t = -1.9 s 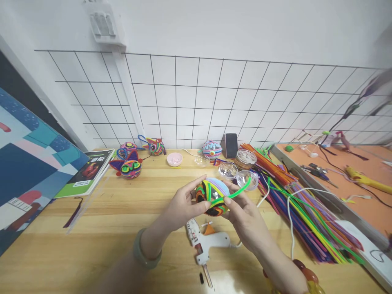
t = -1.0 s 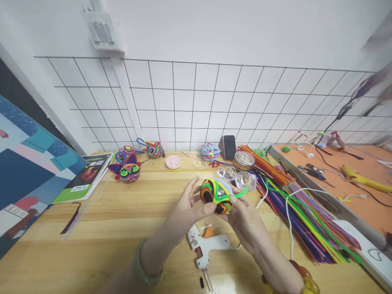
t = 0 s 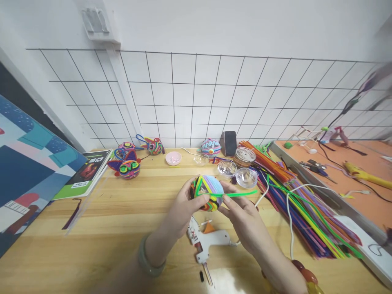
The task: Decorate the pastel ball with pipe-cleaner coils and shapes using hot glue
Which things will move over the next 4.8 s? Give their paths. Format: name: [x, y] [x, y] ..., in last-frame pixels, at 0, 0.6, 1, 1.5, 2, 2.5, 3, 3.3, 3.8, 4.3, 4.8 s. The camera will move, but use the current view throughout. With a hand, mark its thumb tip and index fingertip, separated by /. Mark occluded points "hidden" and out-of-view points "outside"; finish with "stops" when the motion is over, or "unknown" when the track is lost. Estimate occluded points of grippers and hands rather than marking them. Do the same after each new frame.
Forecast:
pastel ball with pipe-cleaner decorations: [207, 193] [207, 194] [208, 195] [210, 201] [211, 207] [212, 209] [212, 212] [211, 210] [212, 213] stops
green pipe cleaner: [232, 195] [244, 205] [248, 212] [255, 230] [253, 245] [260, 251] [263, 233] [259, 240] [249, 213] [221, 192] [218, 191]
left hand: [211, 195]/[206, 177] [211, 197]/[208, 180] [212, 199]/[208, 181] [216, 208]/[213, 184] [218, 215]/[215, 186] [220, 222]/[220, 191] [219, 226]/[219, 193] [217, 220]/[220, 197] [219, 227]/[222, 198] [219, 226]/[224, 196] [218, 229]/[225, 196]
right hand: [224, 195]/[221, 182] [222, 201]/[218, 200] [223, 207]/[217, 204] [227, 213]/[217, 209] [231, 222]/[215, 214] [228, 222]/[214, 219] [226, 225]/[216, 225] [230, 226]/[221, 222] [226, 223]/[217, 222] [215, 210]/[215, 215] [215, 207]/[214, 207]

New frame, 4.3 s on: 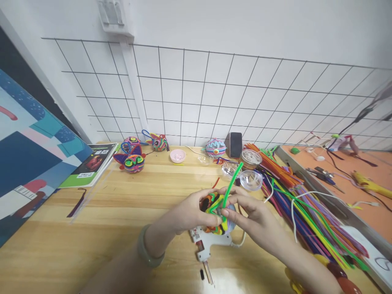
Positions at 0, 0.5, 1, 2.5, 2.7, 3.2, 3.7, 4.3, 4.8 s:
pastel ball with pipe-cleaner decorations: [217, 212] [217, 213] [217, 211] [216, 210] [214, 211] [213, 202] [214, 202] [213, 197] [211, 193]
green pipe cleaner: [228, 191] [225, 190] [224, 188] [217, 190] [214, 192] [206, 185] [204, 186] [200, 184] [195, 181]
left hand: [225, 225]/[230, 196] [224, 228]/[231, 196] [223, 227]/[230, 196] [220, 197]/[224, 191] [221, 201]/[220, 191] [216, 189]/[214, 185] [216, 194]/[215, 185] [212, 190]/[211, 180] [206, 183]/[209, 174]
right hand: [222, 209]/[221, 214] [222, 206]/[220, 206] [223, 204]/[224, 190] [218, 205]/[220, 187] [215, 208]/[217, 189] [219, 205]/[218, 188] [222, 206]/[219, 187] [223, 203]/[222, 185] [229, 205]/[224, 194]

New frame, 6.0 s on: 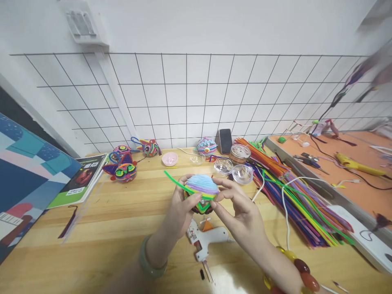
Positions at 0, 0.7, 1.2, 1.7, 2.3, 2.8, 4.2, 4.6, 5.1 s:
pastel ball with pipe-cleaner decorations: [201, 194] [200, 193] [201, 195] [203, 196] [191, 186] [183, 179] [188, 182] [189, 182] [200, 191]
green pipe cleaner: [183, 187] [182, 188] [183, 188] [184, 189] [171, 180] [165, 176] [168, 178] [169, 179] [182, 188]
white hot glue gun: [203, 239] [203, 239] [203, 239] [203, 239] [203, 239] [200, 239] [242, 208] [241, 205] [249, 186]
left hand: [201, 192]/[193, 177] [202, 194]/[191, 173] [203, 193]/[193, 173] [204, 195]/[197, 178] [185, 180]/[187, 173] [176, 174]/[180, 166] [180, 177]/[183, 166] [183, 177]/[183, 164] [204, 194]/[195, 174]
right hand: [214, 203]/[214, 204] [213, 202]/[211, 203] [213, 201]/[212, 202] [214, 198]/[215, 192] [239, 204]/[237, 211] [226, 246]/[205, 225] [239, 227]/[226, 218] [238, 221]/[225, 215] [240, 200]/[224, 190]

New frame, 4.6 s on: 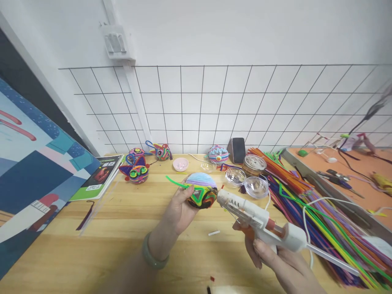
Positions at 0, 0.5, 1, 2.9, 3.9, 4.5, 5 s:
pastel ball with pipe-cleaner decorations: [201, 190] [213, 201] [212, 201] [201, 191] [199, 189] [181, 177] [187, 180]
green pipe cleaner: [181, 185] [193, 196] [194, 196] [181, 188] [180, 185] [162, 176] [167, 180]
white hot glue gun: [257, 221] [268, 202] [266, 203] hidden [275, 233] [228, 263] [218, 257]
left hand: [195, 185]/[195, 171] [216, 205]/[207, 182] [217, 205]/[207, 184] [195, 191]/[192, 171] [193, 187]/[191, 170] [179, 174]/[174, 163] [184, 178]/[179, 164]
right hand: [253, 239]/[238, 230] [256, 216]/[238, 202] [253, 219]/[234, 218] unknown

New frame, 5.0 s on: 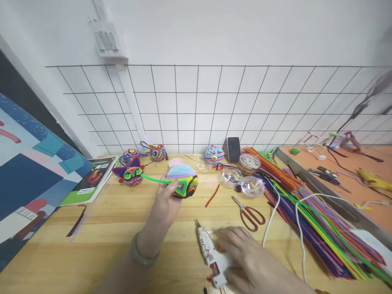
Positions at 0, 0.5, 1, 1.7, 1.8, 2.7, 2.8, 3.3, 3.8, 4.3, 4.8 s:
pastel ball with pipe-cleaner decorations: [182, 181] [200, 196] [202, 197] [203, 199] [203, 199] [203, 199] [203, 199] [204, 199] [207, 199] stops
green pipe cleaner: [161, 181] [176, 203] [177, 209] [177, 212] [179, 210] [185, 196] [184, 196] [185, 200] [189, 200] stops
left hand: [179, 179]/[174, 165] [202, 204]/[189, 181] [207, 211]/[190, 183] [208, 210]/[192, 183] [208, 209]/[192, 183] [204, 196]/[201, 181] [205, 197]/[200, 181] [208, 201]/[196, 182] [206, 200]/[199, 180] stops
right hand: [236, 268]/[214, 244] [216, 215]/[220, 192] [217, 214]/[221, 193] [218, 211]/[221, 196] [218, 210]/[221, 196] [215, 200]/[216, 195] [215, 199]/[216, 195] [217, 200]/[219, 195] [219, 200]/[217, 190] [222, 199]/[219, 191] [222, 201]/[218, 192]

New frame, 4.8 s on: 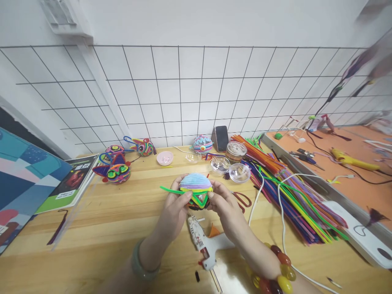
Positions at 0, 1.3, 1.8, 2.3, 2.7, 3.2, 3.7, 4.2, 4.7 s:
left hand: [192, 190]/[187, 171] [192, 189]/[190, 175] [193, 187]/[195, 181] [192, 188]/[195, 184] [194, 188]/[196, 185] [192, 188]/[195, 185] [192, 188]/[195, 184] [192, 188]/[197, 185] [192, 187]/[198, 185]
right hand: [208, 191]/[205, 183] [206, 190]/[205, 187] [204, 191]/[205, 191] [204, 191]/[204, 193] [204, 192]/[204, 193] [204, 191]/[204, 193] [203, 191]/[201, 188] stops

